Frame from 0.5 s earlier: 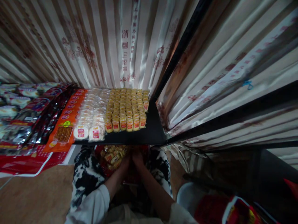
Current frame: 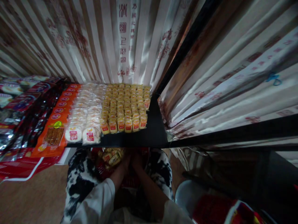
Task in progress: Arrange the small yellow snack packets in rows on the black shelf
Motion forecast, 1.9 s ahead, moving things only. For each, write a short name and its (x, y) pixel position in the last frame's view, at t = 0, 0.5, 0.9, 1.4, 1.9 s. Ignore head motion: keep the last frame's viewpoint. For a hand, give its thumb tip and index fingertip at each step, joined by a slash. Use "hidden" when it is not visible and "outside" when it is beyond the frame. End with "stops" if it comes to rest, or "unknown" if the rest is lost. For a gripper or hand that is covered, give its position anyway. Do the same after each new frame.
small yellow snack packet: hidden (126, 155) (127, 159) (133, 162) (142, 156)
right hand: (133, 153)/(129, 153) (133, 158)/(129, 153) (132, 159)/(131, 151) (140, 166)/(136, 156) (150, 161)/(144, 155)

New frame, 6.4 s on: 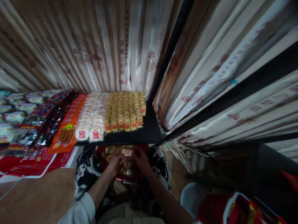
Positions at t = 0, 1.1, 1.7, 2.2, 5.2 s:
small yellow snack packet: (127, 152) (150, 127) (146, 112) stops
left hand: (124, 156)/(122, 150) (146, 138)/(142, 132) (146, 125)/(149, 123) (147, 123)/(149, 122) (124, 157)/(124, 154)
right hand: (133, 153)/(133, 148) (152, 129)/(155, 120) (149, 114)/(150, 106) (145, 115)/(147, 107) (133, 154)/(131, 150)

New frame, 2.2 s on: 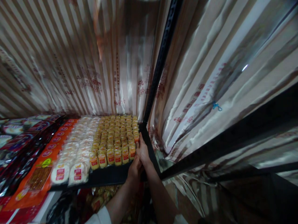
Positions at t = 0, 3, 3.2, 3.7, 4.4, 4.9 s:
small yellow snack packet: hidden (117, 202) (116, 200) (119, 190) (134, 175) (142, 151)
left hand: (138, 155)/(142, 152) (111, 206)/(112, 201) (109, 202)/(110, 201) (109, 190)/(113, 196) (133, 185)/(131, 177) (140, 171)/(138, 163)
right hand: (137, 143)/(139, 133) (123, 200)/(122, 192) (122, 202)/(121, 195) (125, 210)/(124, 193) (145, 181)/(143, 172) (146, 157)/(148, 148)

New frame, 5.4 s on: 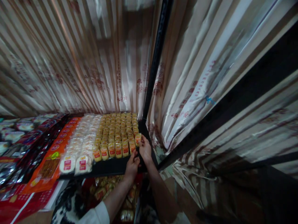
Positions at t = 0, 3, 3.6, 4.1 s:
small yellow snack packet: hidden hidden (122, 191) (138, 164)
left hand: (139, 159)/(136, 149) (110, 211)/(117, 195) (121, 198)/(121, 190) (137, 172)/(136, 165)

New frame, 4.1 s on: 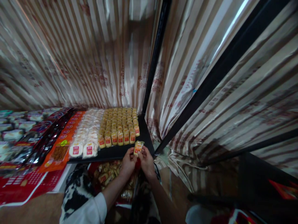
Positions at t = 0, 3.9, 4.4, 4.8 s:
small yellow snack packet: (138, 148) (138, 134) stops
small yellow snack packet: hidden (115, 173) (119, 167) (127, 156)
left hand: (137, 155)/(136, 150) (110, 168)/(111, 175) (115, 165)/(117, 167) (125, 159)/(126, 159)
right hand: (139, 152)/(140, 146) (121, 178)/(117, 169) (123, 163)/(123, 159) (129, 156)/(129, 150)

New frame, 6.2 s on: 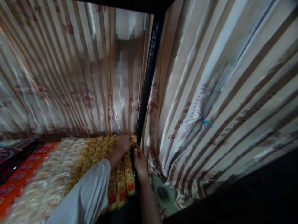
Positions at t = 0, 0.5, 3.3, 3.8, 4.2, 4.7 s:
right hand: (135, 149)/(135, 144) (134, 146)/(133, 145) outside outside outside outside

